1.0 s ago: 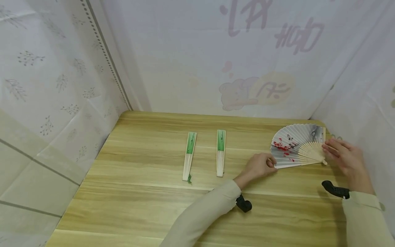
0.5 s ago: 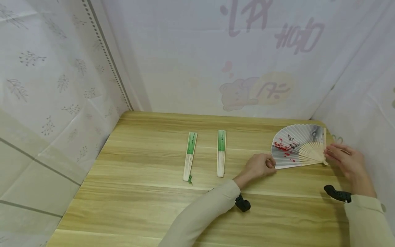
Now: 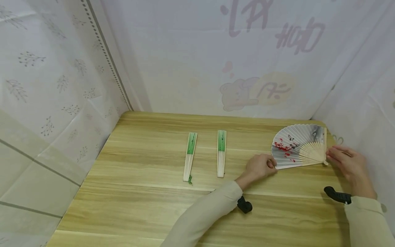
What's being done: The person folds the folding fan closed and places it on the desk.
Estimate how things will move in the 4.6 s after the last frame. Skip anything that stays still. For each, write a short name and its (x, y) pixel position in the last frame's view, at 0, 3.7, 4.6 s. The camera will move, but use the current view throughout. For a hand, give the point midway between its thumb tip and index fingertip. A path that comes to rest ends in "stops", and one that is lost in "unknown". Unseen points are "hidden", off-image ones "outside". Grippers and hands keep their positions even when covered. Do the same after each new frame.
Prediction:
white folding fan with red blossoms: (301, 146) (302, 146) (301, 129)
left hand: (273, 170) (270, 168) (259, 152)

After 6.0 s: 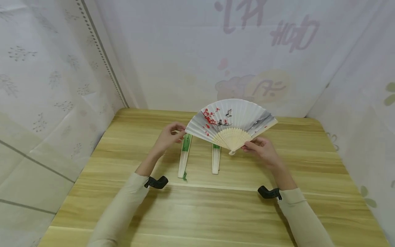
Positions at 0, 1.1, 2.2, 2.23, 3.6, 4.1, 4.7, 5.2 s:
white folding fan with red blossoms: (231, 125) (221, 126) (221, 126) (221, 126) (220, 130) (221, 131) (221, 133) (221, 135)
left hand: (181, 131) (171, 127) (176, 121) (176, 121) (188, 117) (194, 116) (199, 114) (202, 114)
right hand: (242, 145) (231, 146) (231, 145) (231, 145) (226, 145) (224, 144) (222, 145) (222, 147)

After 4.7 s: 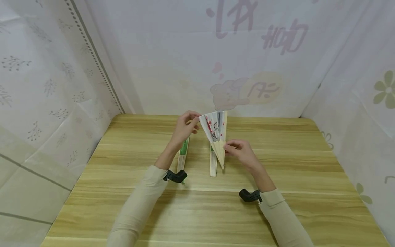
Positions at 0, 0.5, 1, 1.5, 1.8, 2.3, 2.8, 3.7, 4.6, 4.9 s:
left hand: (195, 117) (197, 117) (199, 116) (200, 116) (198, 116) (200, 117) (204, 123) stops

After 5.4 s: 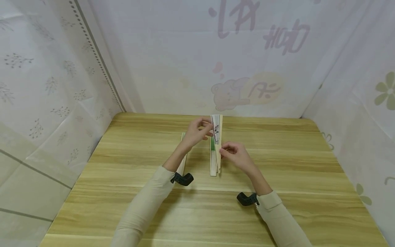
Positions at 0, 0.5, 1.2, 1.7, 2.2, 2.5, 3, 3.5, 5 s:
white folding fan with red blossoms: (218, 141) (218, 142) (219, 142) (218, 142) (218, 143) (218, 142) (220, 142) (228, 141) (246, 157)
left hand: (208, 124) (209, 128) (210, 128) (209, 127) (211, 129) (210, 127) (212, 131) (221, 145) (240, 157)
right hand: (215, 151) (214, 152) (215, 153) (215, 147) (215, 149) (215, 148) (216, 147) (223, 144) (243, 160)

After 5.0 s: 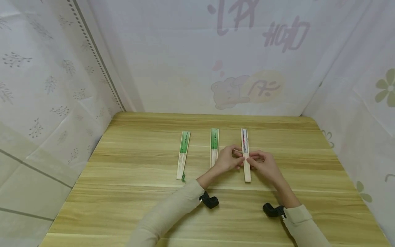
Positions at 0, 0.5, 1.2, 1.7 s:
right hand: (244, 158) (248, 159) (250, 160) (250, 163)

